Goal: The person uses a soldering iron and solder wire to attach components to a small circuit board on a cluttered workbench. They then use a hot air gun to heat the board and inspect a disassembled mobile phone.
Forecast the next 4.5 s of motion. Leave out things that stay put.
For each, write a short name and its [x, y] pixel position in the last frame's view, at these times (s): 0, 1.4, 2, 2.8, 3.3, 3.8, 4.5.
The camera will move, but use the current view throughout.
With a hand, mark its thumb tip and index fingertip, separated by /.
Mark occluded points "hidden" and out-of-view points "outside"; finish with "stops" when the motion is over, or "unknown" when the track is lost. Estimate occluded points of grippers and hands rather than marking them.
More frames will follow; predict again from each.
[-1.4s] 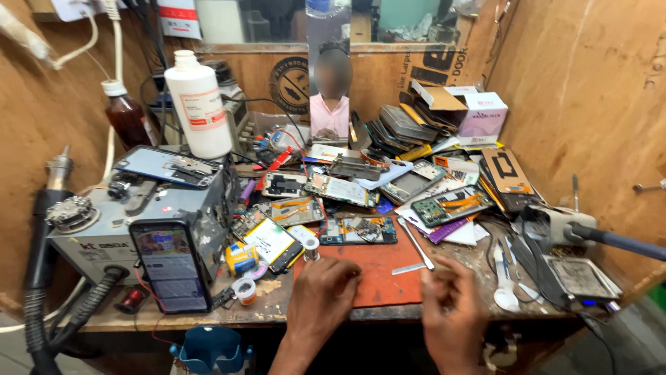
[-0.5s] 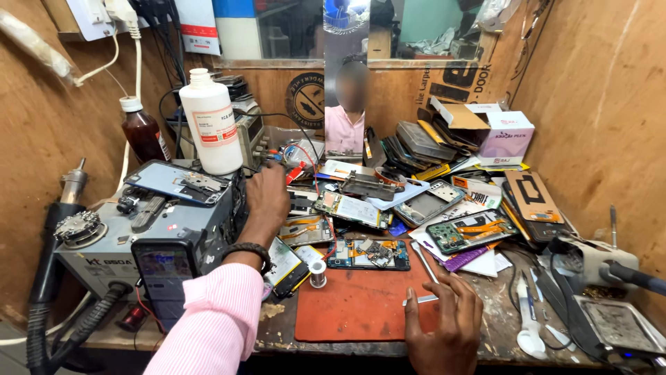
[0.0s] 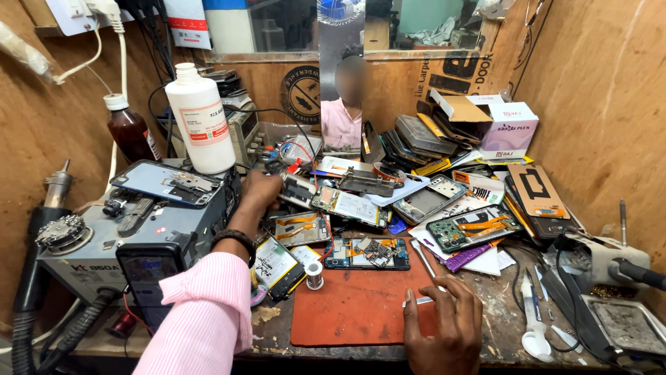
black and white smartphone frame: [298, 191] [283, 200] stops
left hand: [280, 180]/[274, 184] [301, 203]/[283, 193] [279, 183]/[264, 193] [367, 272]/[371, 249] [365, 273]/[378, 262] [359, 277]/[379, 263] [364, 276]/[380, 267]
right hand: [412, 296]/[425, 292] [415, 295]/[424, 295] [412, 298]/[428, 294] [392, 297]/[403, 278] [385, 285]/[377, 255] [379, 300]/[385, 258] [379, 299]/[384, 262]

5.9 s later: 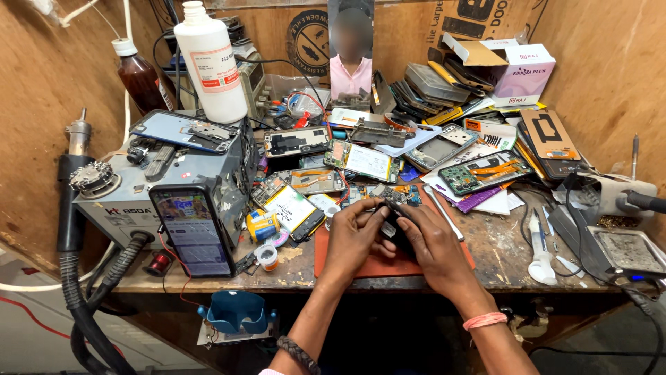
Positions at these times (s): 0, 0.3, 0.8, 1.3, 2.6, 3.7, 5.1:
black keypad phone: [402, 221] [424, 211] [449, 209] [451, 213] [425, 226] [418, 206] [411, 217]
black phone back cover: [393, 233] [398, 233] [395, 228] [396, 223] [384, 197] [364, 192] [364, 192]
black phone battery: hidden hidden [449, 211] [454, 213] [427, 225] [413, 210] [411, 225]
left hand: [384, 212]/[386, 203] [379, 212]/[383, 200] [369, 216]/[373, 204] [376, 212]/[370, 207] [381, 213]/[363, 178] [396, 220]/[385, 212] [418, 257]/[406, 199]
right hand: [401, 222]/[399, 207] [436, 197]/[412, 203] [472, 189]/[433, 195] [476, 192]/[440, 207] [449, 196]/[424, 212] [423, 213]/[424, 201] [428, 212]/[416, 207]

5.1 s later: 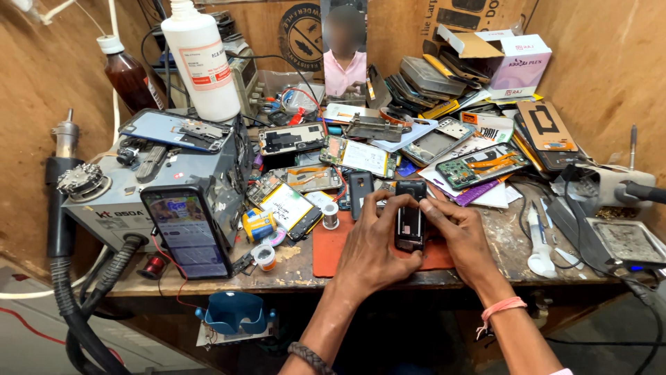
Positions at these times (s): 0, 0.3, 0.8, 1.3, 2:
black keypad phone: [410, 214] [408, 214] [415, 213] [421, 214] [425, 214]
black phone battery: [410, 222] [408, 224] [387, 206] [379, 228] [394, 222]
left hand: [418, 254]/[405, 196] [419, 251]/[400, 202] [391, 217]/[381, 194] [382, 221]/[383, 208] [401, 227]/[408, 202]
right hand: [427, 208]/[415, 203] [427, 209]/[415, 204] [432, 203]/[420, 193] [437, 199]/[432, 186] [429, 204]/[416, 189]

